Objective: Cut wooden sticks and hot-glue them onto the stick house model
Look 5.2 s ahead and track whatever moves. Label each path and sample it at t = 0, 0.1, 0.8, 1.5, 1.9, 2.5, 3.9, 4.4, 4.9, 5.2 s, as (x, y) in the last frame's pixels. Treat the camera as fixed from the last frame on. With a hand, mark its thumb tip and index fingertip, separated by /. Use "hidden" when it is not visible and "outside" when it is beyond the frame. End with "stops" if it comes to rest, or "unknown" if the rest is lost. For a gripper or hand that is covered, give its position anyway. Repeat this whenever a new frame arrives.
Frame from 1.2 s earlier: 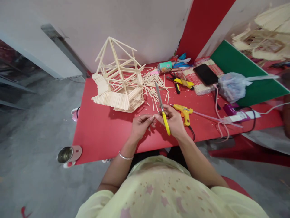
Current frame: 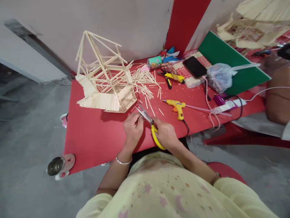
yellow hot glue gun: (177, 106) (177, 106) (177, 106) (177, 106) (177, 106) (177, 106) (176, 106) (170, 102) (160, 96) (151, 91)
short wooden stick: (141, 116) (141, 116) (139, 114) (139, 115) (139, 115) (139, 114) (126, 122) (123, 123) (120, 122) (116, 114)
left hand: (141, 117)/(145, 119) (142, 116)/(146, 118) (139, 115)/(142, 115) (139, 116)/(142, 120) (140, 116)/(142, 119) (139, 114)/(140, 114) (125, 123)/(125, 123) (121, 125)/(121, 124) (119, 123)/(119, 122) (117, 120)/(118, 117)
right hand: (154, 126)/(151, 119) (155, 128)/(151, 121) (153, 127)/(151, 119) (151, 128)/(149, 120) (151, 127)/(150, 122) (152, 125)/(153, 119) (176, 114)/(182, 111) unknown

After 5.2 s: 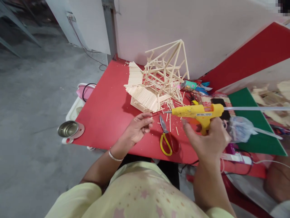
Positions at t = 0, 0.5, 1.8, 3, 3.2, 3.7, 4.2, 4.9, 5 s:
yellow hot glue gun: (199, 113) (186, 103) (198, 111) (192, 112) (191, 112) (191, 113) stops
short wooden stick: (153, 114) (157, 112) (174, 115) stops
left hand: (153, 120)/(150, 116) (155, 117)/(154, 114) (177, 119)/(172, 116) (174, 118)/(168, 116) stops
right hand: (184, 122)/(199, 126) (187, 113)/(197, 104) (187, 113)/(190, 115) (182, 117)/(187, 119) stops

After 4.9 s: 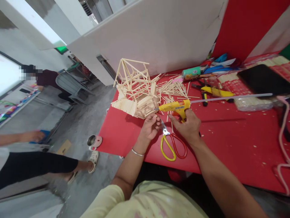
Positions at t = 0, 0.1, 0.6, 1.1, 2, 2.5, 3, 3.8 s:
pink mug with steel interior: (94, 141) (94, 141) (94, 141) (94, 141) (94, 141) (94, 141) (95, 141) (108, 146)
left hand: (157, 117)/(155, 118) (157, 117)/(155, 118) (157, 118)/(155, 118) (158, 117)/(157, 118) (165, 119)/(165, 126) (100, 149)/(101, 151) (95, 146)/(95, 147) (97, 156)/(100, 156)
right hand: (171, 116)/(180, 116) (171, 115)/(181, 116) (169, 116)/(180, 117) (169, 115)/(180, 117) (169, 118)/(175, 118) (173, 114)/(181, 117) stops

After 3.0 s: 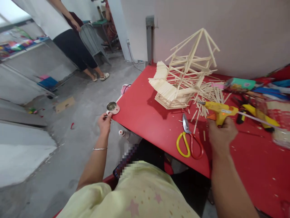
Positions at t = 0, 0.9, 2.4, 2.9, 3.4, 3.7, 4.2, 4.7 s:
yellow hot glue gun: (222, 110) (217, 110) (223, 110) (222, 110) (221, 110) (216, 112) stops
pink mug with steel interior: (113, 108) (148, 118) (142, 124) (113, 110) stops
left hand: (111, 113)/(110, 114) (134, 123)/(133, 124) (126, 128)/(128, 129) (111, 114)/(111, 116) (134, 122)/(133, 125) (204, 118)/(197, 119) (208, 118)/(202, 121) (209, 118)/(202, 121)
right hand: (209, 118)/(215, 122) (207, 119)/(212, 121) (211, 119)/(215, 121) (210, 118)/(215, 122) (210, 119)/(215, 121) (208, 120)/(214, 124) (207, 120)/(211, 123) (206, 120)/(209, 123)

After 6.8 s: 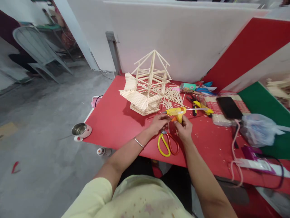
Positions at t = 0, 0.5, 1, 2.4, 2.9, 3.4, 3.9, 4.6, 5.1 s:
yellow hot glue gun: (177, 112) (189, 129) (200, 131) (177, 107) stops
short wooden stick: hidden hidden (153, 117) (151, 111) stops
right hand: (174, 121)/(176, 121) (189, 139)/(186, 138) (195, 142)/(197, 136) (175, 115)/(183, 109) (176, 114)/(183, 112) (177, 114)/(182, 110) (177, 115)/(182, 112) stops

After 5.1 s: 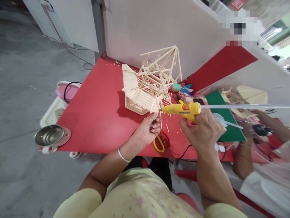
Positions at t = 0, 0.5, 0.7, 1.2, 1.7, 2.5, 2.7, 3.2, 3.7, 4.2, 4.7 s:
right hand: (186, 118)/(190, 113) (188, 117)/(192, 115) (187, 118)/(191, 116) (186, 119)/(191, 117) (187, 118)/(193, 118) (186, 119)/(192, 119) (186, 119)/(191, 118) (186, 119)/(193, 121) stops

